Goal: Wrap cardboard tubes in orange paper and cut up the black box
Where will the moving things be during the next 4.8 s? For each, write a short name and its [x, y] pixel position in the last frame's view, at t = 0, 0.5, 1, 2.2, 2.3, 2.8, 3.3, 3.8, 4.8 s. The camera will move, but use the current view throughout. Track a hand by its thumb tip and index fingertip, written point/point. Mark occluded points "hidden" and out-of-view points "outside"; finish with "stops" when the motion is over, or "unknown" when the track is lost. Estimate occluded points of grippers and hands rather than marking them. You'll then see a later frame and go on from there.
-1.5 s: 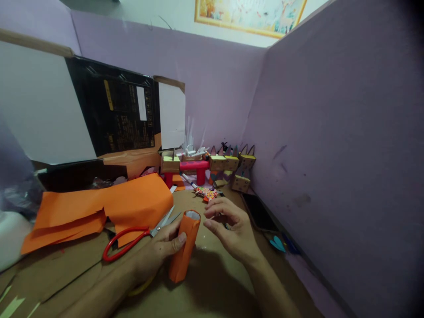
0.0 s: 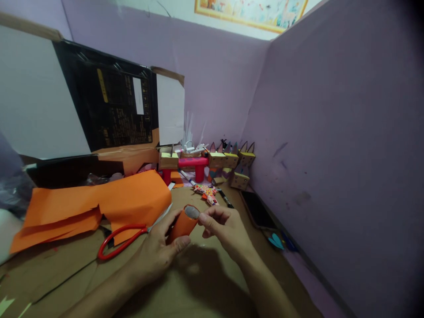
scissors with red and yellow handles: [140, 232] [140, 232] [140, 232] [140, 232] [140, 232] [140, 232] [140, 232] [140, 232] [147, 238]
tube wrapped in orange paper: [184, 225] [184, 223] [183, 222] [184, 248] [185, 250] [188, 238] [197, 235] [195, 235] [198, 225]
left hand: [190, 234]/[188, 210] [182, 231]/[187, 212] [181, 229]/[184, 210] [189, 231]/[197, 219] [192, 236]/[200, 224] [193, 239]/[199, 227] [207, 254]/[202, 256] [205, 251]/[196, 256] [143, 250]/[153, 231]
right hand: [196, 215]/[200, 224] [203, 223]/[200, 223] [198, 218]/[199, 224] [195, 226]/[195, 203] [196, 223]/[199, 202] [220, 200]/[196, 198] [199, 207]/[194, 209] [199, 208]/[193, 209] [190, 228]/[187, 216]

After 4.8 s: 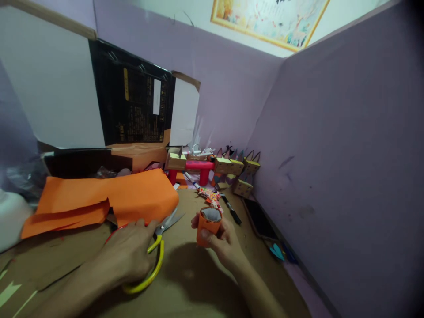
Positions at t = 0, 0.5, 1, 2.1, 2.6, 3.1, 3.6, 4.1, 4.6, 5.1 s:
scissors with red and yellow handles: [158, 236] [164, 237] [172, 238] [171, 240] [160, 228] [169, 237] [172, 240] [172, 237] [164, 252] [164, 252]
tube wrapped in orange paper: [209, 227] [211, 234] [215, 239] [211, 242] [214, 227] [212, 222] [216, 215] [198, 219] [215, 218] [203, 222]
right hand: [201, 229]/[197, 218] [206, 229]/[200, 214] [204, 240]/[200, 229] [201, 243]/[194, 233] [206, 238]/[203, 220] [226, 203]/[216, 199] [225, 197]/[216, 199] [196, 232]/[195, 209] [218, 219]/[216, 201] [205, 232]/[210, 209]

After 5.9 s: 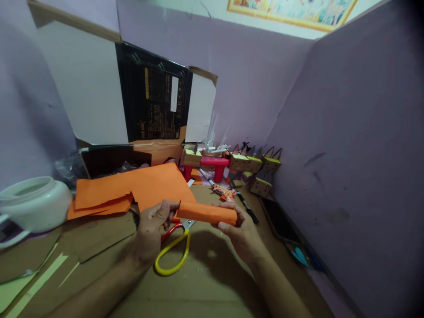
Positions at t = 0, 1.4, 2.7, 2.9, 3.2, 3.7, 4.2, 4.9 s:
tube wrapped in orange paper: [207, 214] [204, 217] [218, 220] [217, 222] [212, 226] [222, 221] [211, 189] [202, 185]
large orange paper sheet: [150, 188] [150, 188] [150, 188] [150, 188] [150, 188] [150, 188] [151, 190] [119, 160]
left hand: [174, 203]/[180, 214] [197, 216]/[194, 220] [195, 243]/[214, 232] [198, 236]/[199, 223] unknown
right hand: [217, 225]/[222, 208] [221, 213]/[212, 210] [226, 208]/[226, 203] [224, 213]/[223, 204] [218, 219]/[216, 207] [217, 206]/[218, 202] [204, 181]/[206, 181] [218, 166]/[218, 160]

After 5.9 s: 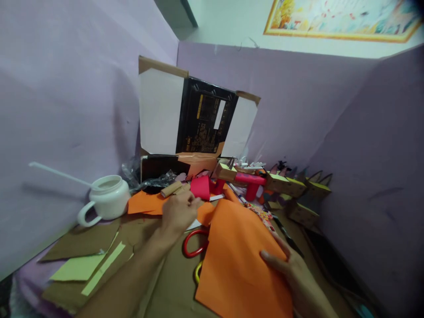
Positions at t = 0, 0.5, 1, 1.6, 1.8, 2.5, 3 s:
large orange paper sheet: [238, 261] [233, 266] [243, 281] [260, 262] [272, 279] stops
creased bare cardboard tube: [183, 189] [183, 190] [184, 183] outside outside outside outside
left hand: [197, 200]/[194, 205] [183, 196]/[181, 185] [185, 188]/[179, 181] outside outside [253, 237]/[252, 233] [249, 214]/[251, 214]
right hand: [259, 244]/[264, 227] [254, 251]/[265, 227] [277, 277]/[292, 255] [310, 286]/[298, 252] outside/[325, 293] outside outside

